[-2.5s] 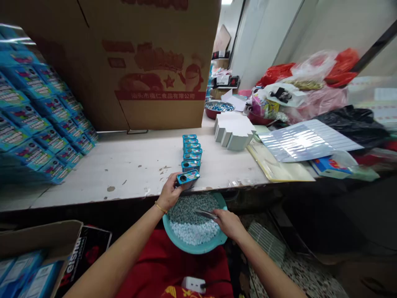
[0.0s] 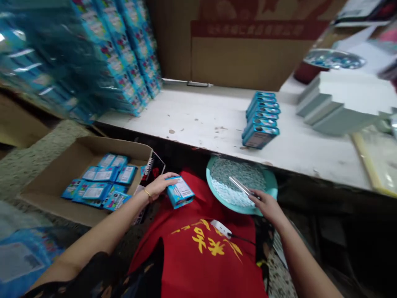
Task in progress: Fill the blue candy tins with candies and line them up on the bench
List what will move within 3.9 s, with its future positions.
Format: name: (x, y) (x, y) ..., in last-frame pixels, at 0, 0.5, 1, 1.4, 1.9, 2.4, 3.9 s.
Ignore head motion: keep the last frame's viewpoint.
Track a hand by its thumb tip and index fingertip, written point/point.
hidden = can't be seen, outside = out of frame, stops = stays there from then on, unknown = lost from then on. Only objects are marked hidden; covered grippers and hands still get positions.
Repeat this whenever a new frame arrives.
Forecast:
metal scoop: (242, 188) (259, 186) (237, 177) (249, 173) (249, 173) (234, 178) (245, 177)
blue candy tin: (179, 191) (186, 206) (209, 172) (229, 174) (232, 177) (213, 169) (218, 169)
left hand: (178, 182)/(179, 176) (177, 213)/(194, 198) (212, 188)/(210, 163) (230, 188)/(229, 162) (230, 188)/(233, 165) (218, 180)/(211, 157) (221, 181)/(215, 158)
right hand: (250, 196)/(247, 191) (269, 192)/(263, 191) (235, 180)/(233, 176) (262, 183)/(254, 176) (263, 177)/(259, 176) (235, 182)/(232, 177) (246, 181)/(244, 176)

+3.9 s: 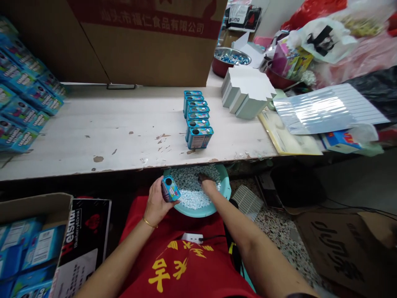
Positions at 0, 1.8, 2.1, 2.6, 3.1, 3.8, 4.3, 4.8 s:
metal scoop: (202, 177) (195, 183) (193, 183) (194, 181) (208, 180) (229, 180) (218, 186) (202, 197)
blue candy tin: (171, 189) (167, 188) (167, 187) (182, 187) (182, 188) (198, 147) (202, 146) (202, 146)
left hand: (178, 200)/(163, 177) (176, 198)/(161, 176) (176, 198)/(160, 175) (187, 199)/(177, 175) (189, 200)/(174, 177) (215, 156)/(184, 138) (194, 161)/(178, 145) (72, 237)/(56, 232)
right hand: (203, 181)/(200, 176) (195, 188)/(192, 183) (201, 189)/(198, 183) (205, 184)/(202, 182) unknown

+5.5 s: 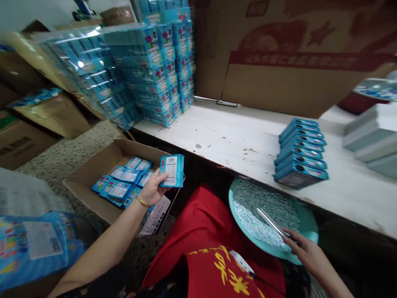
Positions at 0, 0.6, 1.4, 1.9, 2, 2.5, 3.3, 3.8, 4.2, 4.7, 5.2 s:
metal scoop: (286, 222) (298, 219) (265, 200) (283, 207) (282, 207) (281, 205) (290, 210) (259, 206) (283, 202) (280, 201) (263, 212)
blue candy tin: (172, 171) (201, 217) (242, 193) (259, 198) (259, 198) (259, 199) (260, 199) (241, 185) (252, 189) (262, 198) (246, 186)
left hand: (170, 173)/(171, 166) (196, 227)/(209, 213) (238, 195)/(238, 185) (259, 204)/(263, 194) (259, 204)/(263, 196) (258, 203)/(262, 195) (257, 202)/(261, 194) (241, 190)/(236, 180) (249, 192)/(248, 183) (256, 200)/(261, 192) (245, 190)/(242, 181)

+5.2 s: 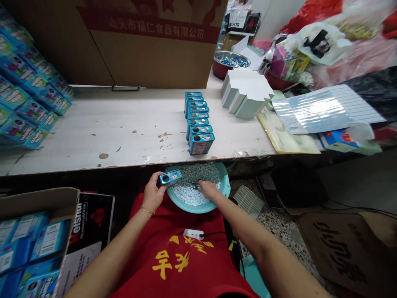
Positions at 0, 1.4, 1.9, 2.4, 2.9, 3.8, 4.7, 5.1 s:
metal scoop: (196, 185) (200, 177) (191, 185) (199, 176) (192, 179) (199, 181) (196, 190) (196, 182)
blue candy tin: (169, 178) (180, 178) (168, 177) (176, 178) (185, 181) (186, 180) (167, 180) (179, 182)
left hand: (169, 183)/(165, 175) (179, 183)/(178, 174) (168, 181)/(164, 174) (175, 183)/(172, 175) (181, 185)/(182, 176) (186, 184)/(182, 176) (167, 185)/(162, 177) (174, 188)/(174, 178)
right hand: (202, 189)/(198, 185) (216, 180)/(210, 176) (192, 189)/(190, 184) (210, 184)/(206, 180) (201, 182)/(199, 178) (211, 185)/(207, 181) (201, 193)/(197, 189) (209, 188)/(202, 184)

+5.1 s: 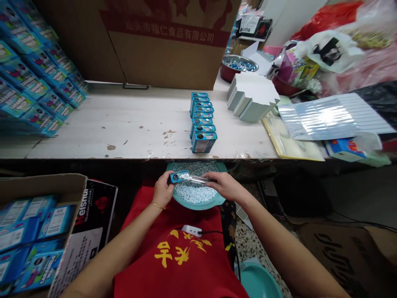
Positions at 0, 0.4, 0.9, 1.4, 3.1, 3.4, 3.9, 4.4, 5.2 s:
metal scoop: (195, 179) (205, 171) (203, 183) (203, 183) (203, 183) (203, 183) (203, 183) (203, 183) (197, 186)
blue candy tin: (204, 128) (204, 128) (204, 128) (204, 128) (204, 128) (219, 98) (219, 100) (222, 108) (222, 108)
blue candy tin: (204, 142) (204, 142) (204, 142) (204, 133) (218, 103) (217, 106) (219, 106) (224, 112) (224, 112)
blue candy tin: (179, 177) (180, 174) (204, 147) (207, 140) (216, 111) (215, 115) (217, 117) (223, 120) (223, 120)
row of blue candy tins: (202, 107) (202, 107) (202, 107) (198, 107) (220, 78) (219, 81) (218, 86) (216, 94) (216, 94)
left hand: (174, 182)/(174, 173) (176, 178)/(177, 167) (200, 153)/(198, 132) (205, 147)/(209, 129) (199, 83)/(197, 86) (210, 92)/(220, 96) (213, 92)/(224, 95) (171, 114)/(166, 111) (72, 242)/(68, 236)
right hand: (207, 184)/(201, 180) (219, 176)/(213, 170) (224, 151)/(219, 148) (189, 104)/(190, 95) (230, 72)/(233, 67) (231, 103)/(230, 100) (234, 102)/(231, 97) (226, 154)/(222, 149) (201, 194)/(200, 190)

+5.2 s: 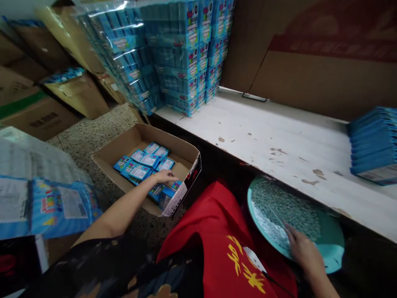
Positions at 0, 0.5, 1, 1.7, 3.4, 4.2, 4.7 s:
metal scoop: (277, 218) (285, 217) (287, 214) (290, 212) hidden (317, 206) (324, 219)
blue candy tin: (172, 187) (181, 181) (194, 171) (238, 200) (266, 186) (288, 203) (285, 199)

